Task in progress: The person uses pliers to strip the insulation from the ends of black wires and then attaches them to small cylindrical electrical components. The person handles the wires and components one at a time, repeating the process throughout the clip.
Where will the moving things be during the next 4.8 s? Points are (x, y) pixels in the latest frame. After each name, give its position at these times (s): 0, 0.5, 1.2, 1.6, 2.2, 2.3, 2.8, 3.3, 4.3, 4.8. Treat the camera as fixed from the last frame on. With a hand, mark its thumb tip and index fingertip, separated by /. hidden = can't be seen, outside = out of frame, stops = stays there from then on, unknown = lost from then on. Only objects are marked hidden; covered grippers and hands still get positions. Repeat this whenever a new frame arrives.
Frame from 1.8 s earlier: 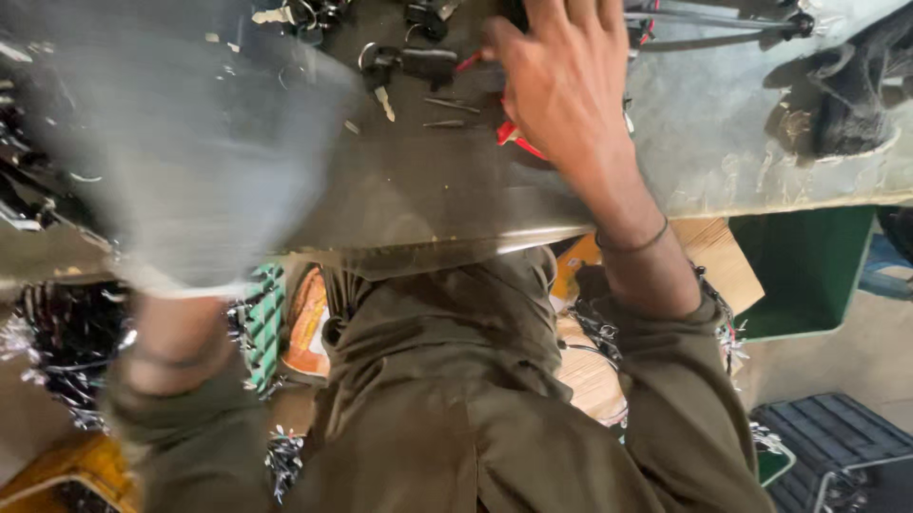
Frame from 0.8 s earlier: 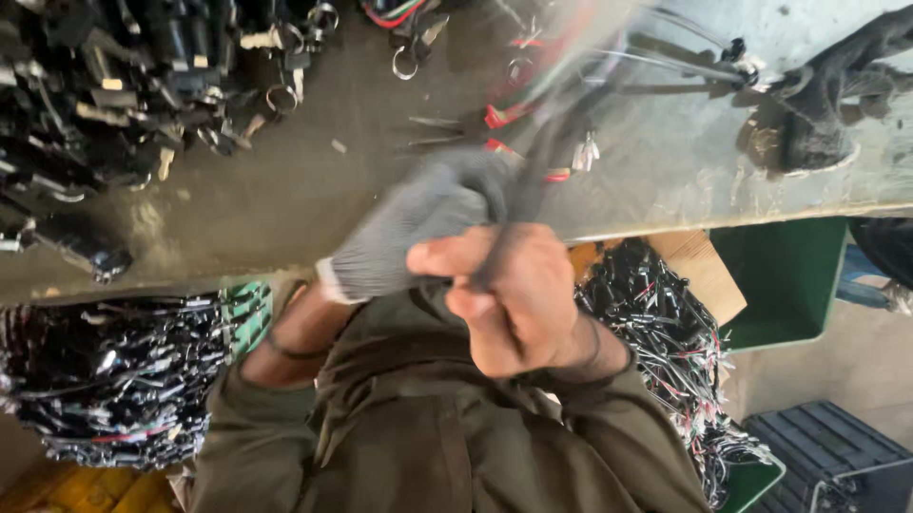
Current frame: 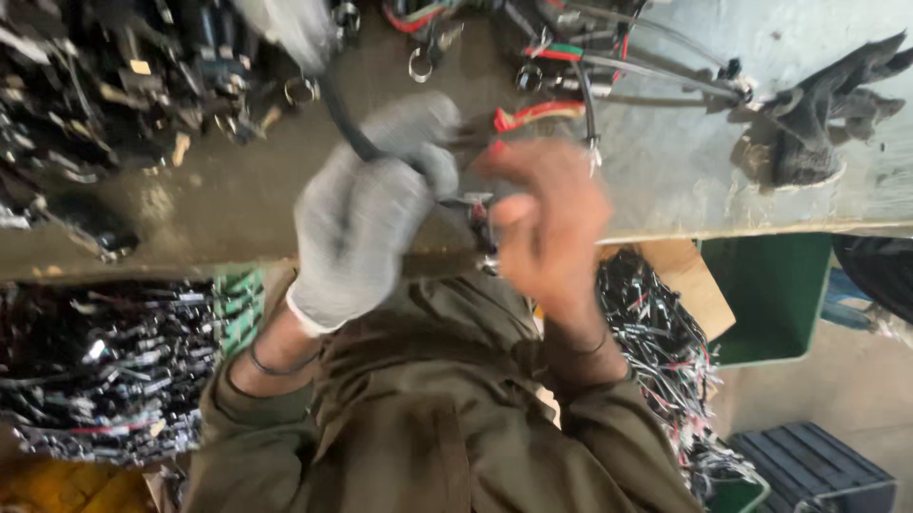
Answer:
red-handled needle-nose pliers: (502, 134) (502, 134) (502, 134) (502, 134) (502, 134) (502, 134) (502, 134) (502, 134) (497, 191) (488, 195)
black key switch with cable: (464, 211) (589, 314) (474, 167) (468, 186) (490, 197) (497, 194) (459, 232) (475, 181) (451, 219) (436, 211)
left hand: (427, 204)/(447, 171) (573, 334)/(580, 315) (455, 176)/(451, 154) (451, 194)/(432, 137) (472, 210)/(477, 167) (473, 210)/(473, 156) (462, 252)/(477, 209) (466, 207)/(473, 167) (447, 228)/(456, 167) (465, 244)/(438, 153)
right hand: (496, 207)/(497, 179) (903, 309)/outside (491, 193)/(515, 159) (483, 220)/(479, 177) (491, 204)/(475, 180) (497, 200)/(474, 189) (468, 237)/(459, 240) (480, 201)/(481, 174) (473, 193)/(502, 175) (480, 206)/(490, 172)

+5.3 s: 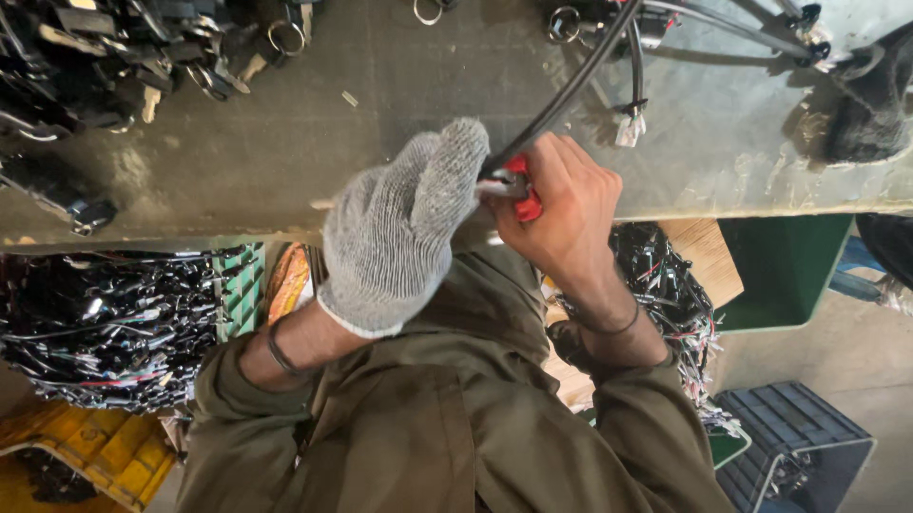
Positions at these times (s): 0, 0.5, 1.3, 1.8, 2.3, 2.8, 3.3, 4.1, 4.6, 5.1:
red-handled needle-nose pliers: (514, 187) (500, 183) (508, 122) (526, 106) stops
black key switch with cable: (471, 178) (473, 169) (312, 87) hidden hidden hidden hidden hidden hidden hidden
black key switch with cable: hidden hidden hidden hidden (423, 91) (488, 170) (437, 199) (554, 241) (492, 134) (510, 155)
left hand: (457, 195)/(463, 131) (478, 213)/(467, 120) (359, 127)/(319, 73) (394, 27)/outside (480, 106)/(472, 44) (452, 158)/(456, 116) (394, 135)/(397, 86) (558, 269)/(561, 222) (486, 145)/(476, 94) (500, 188)/(484, 135)
right hand: (504, 185)/(521, 161) (472, 173)/(503, 155) (460, 155)/(519, 88) outside outside (515, 159)/(532, 117) (458, 215)/(469, 202) outside (488, 169)/(505, 121) (511, 167)/(516, 120)

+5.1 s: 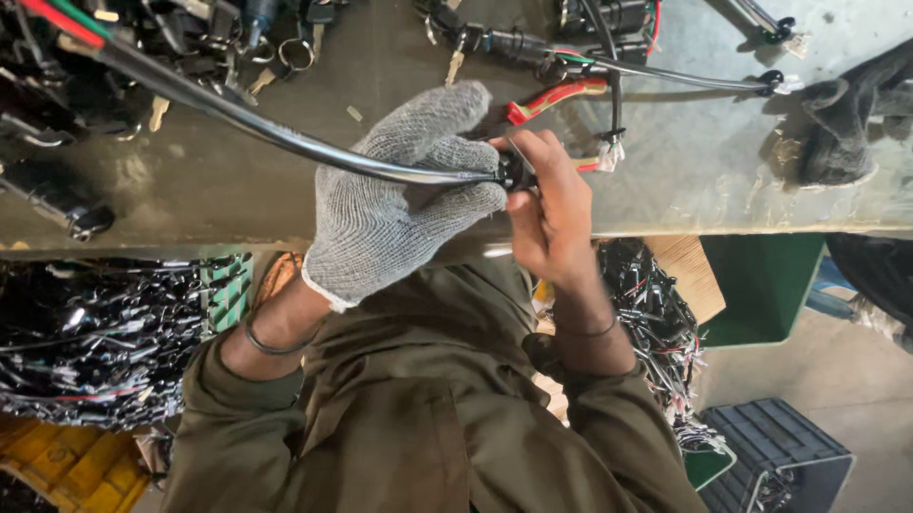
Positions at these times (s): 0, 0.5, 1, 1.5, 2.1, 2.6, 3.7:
red-handled needle-nose pliers: (522, 120) (522, 120) (522, 120) (522, 120) (564, 125) (508, 173) (501, 193)
black key switch with cable: (506, 171) (507, 180) (499, 188) (497, 178) (482, 160) (470, 201) (473, 171)
left hand: (498, 201)/(483, 151) (499, 201)/(492, 154) (494, 237)/(515, 162) (496, 202)/(511, 174) (459, 188)/(480, 170) (449, 206)/(464, 128) (422, 205)/(461, 137)
right hand: (507, 182)/(512, 138) (505, 195)/(509, 150) (496, 205)/(472, 175) (512, 193)/(509, 151) (525, 144)/(570, 96) (496, 160)/(507, 119) (490, 199)/(505, 177)

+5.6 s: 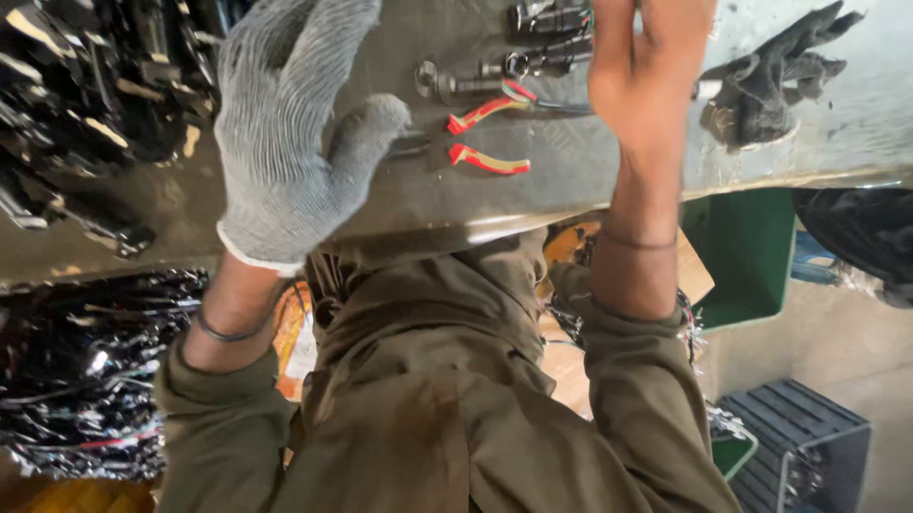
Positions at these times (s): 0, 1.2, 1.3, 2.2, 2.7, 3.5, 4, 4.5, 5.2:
red-handled needle-nose pliers: (459, 140) (459, 140) (459, 140) (459, 140) (459, 140) (459, 140) (459, 140) (452, 144) (495, 131)
black key switch with cable: hidden (433, 210) (435, 205) (499, 99) (570, 49) (506, 146) (471, 145) (438, 72) (458, 143)
left hand: (404, 114)/(352, 9) (417, 218)/(429, 181) (419, 207)/(431, 176) (500, 112)/(521, 79) (555, 75)/outside (513, 168)/(531, 79) (487, 178)/(491, 170) (426, 91)/(444, 78) (455, 132)/(456, 86)
right hand: outside/(602, 18) (425, 242)/(422, 206) (443, 232)/(440, 187) (534, 121)/(511, 76) (575, 73)/(561, 30) (492, 154)/(472, 141) (473, 199)/(445, 141) (441, 186)/(464, 115) (464, 136)/(486, 114)

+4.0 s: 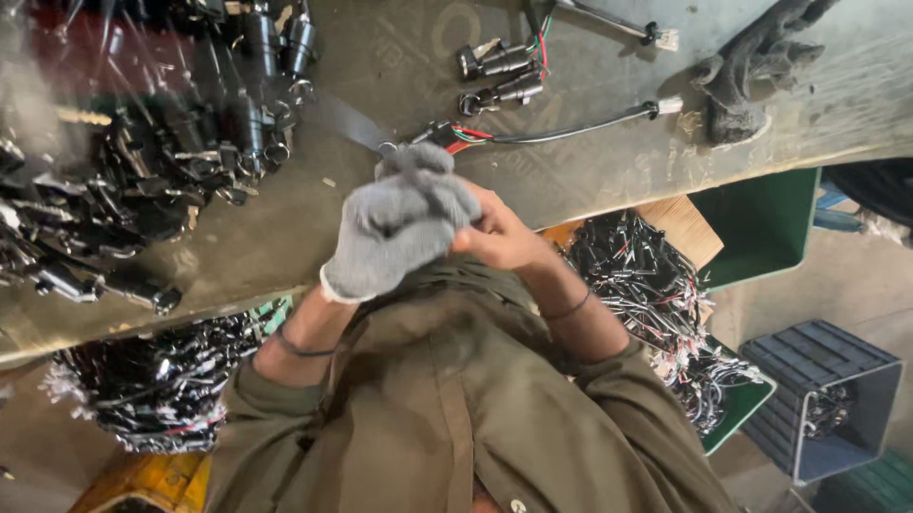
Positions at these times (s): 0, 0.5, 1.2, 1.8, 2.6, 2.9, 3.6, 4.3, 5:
red-handled needle-nose pliers: (454, 154) (424, 183) (450, 189) (448, 209) (438, 213) (452, 229) (418, 167) stops
black key switch with cable: (435, 192) (389, 147) (415, 208) (402, 225) (407, 211) (416, 249) hidden hidden hidden
black key switch with cable: (437, 137) (437, 137) (437, 137) (437, 137) (437, 137) (437, 137) (437, 137) (460, 233) (413, 201)
left hand: (446, 232)/(451, 223) (379, 171)/(398, 148) (408, 205)/(409, 153) (433, 236)/(392, 158) (427, 247)/(394, 170) (438, 281)/(433, 195) (257, 147)/(169, 75) (469, 240)/(475, 220) (328, 175)/(382, 161)
right hand: (446, 236)/(417, 180) (421, 216)/(431, 154) (430, 182)/(445, 165) (446, 218)/(441, 179) (429, 214)/(443, 195) (417, 227)/(435, 205) (489, 127)/(500, 96) (528, 147)/(496, 137) (424, 209)/(426, 196)

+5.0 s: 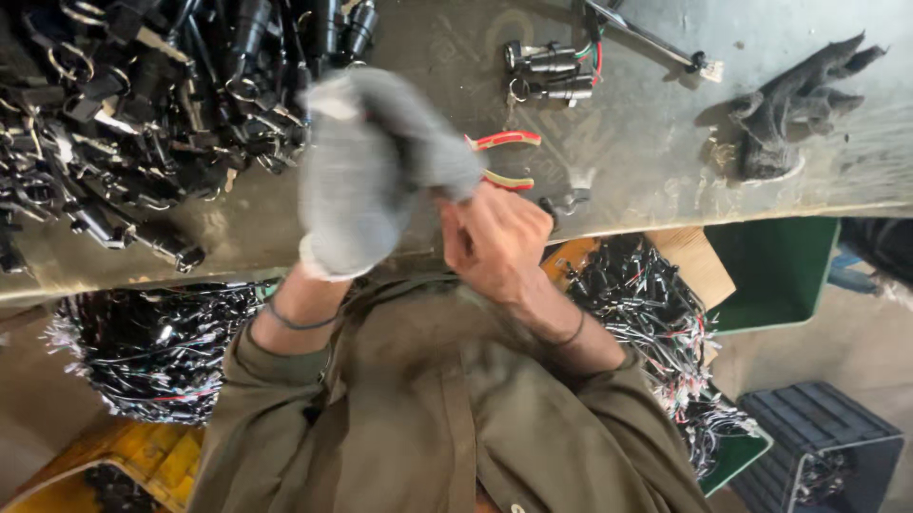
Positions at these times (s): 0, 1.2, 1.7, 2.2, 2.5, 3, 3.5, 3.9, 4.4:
red-handled needle-nose pliers: (482, 157) (482, 157) (482, 157) (482, 157) (482, 157) (482, 157) (458, 158) (529, 146) (473, 195)
black key switch with cable: (454, 192) (462, 163) (479, 180) (478, 185) (488, 181) (475, 231) (396, 133) (433, 180) (431, 201)
left hand: (390, 146)/(441, 142) (444, 168)/(454, 142) (468, 198)/(439, 150) (465, 195)/(462, 159) (475, 210)/(481, 173) (461, 252)/(473, 223) (411, 151)/(425, 122) (422, 192)/(447, 175) (433, 225)/(430, 151)
right hand: (460, 203)/(465, 190) (455, 186)/(462, 139) (470, 204)/(478, 159) (479, 198)/(478, 161) (494, 199)/(466, 195) (469, 245)/(446, 235) (441, 218)/(484, 142) (522, 171)/(532, 137) (446, 181)/(483, 170)

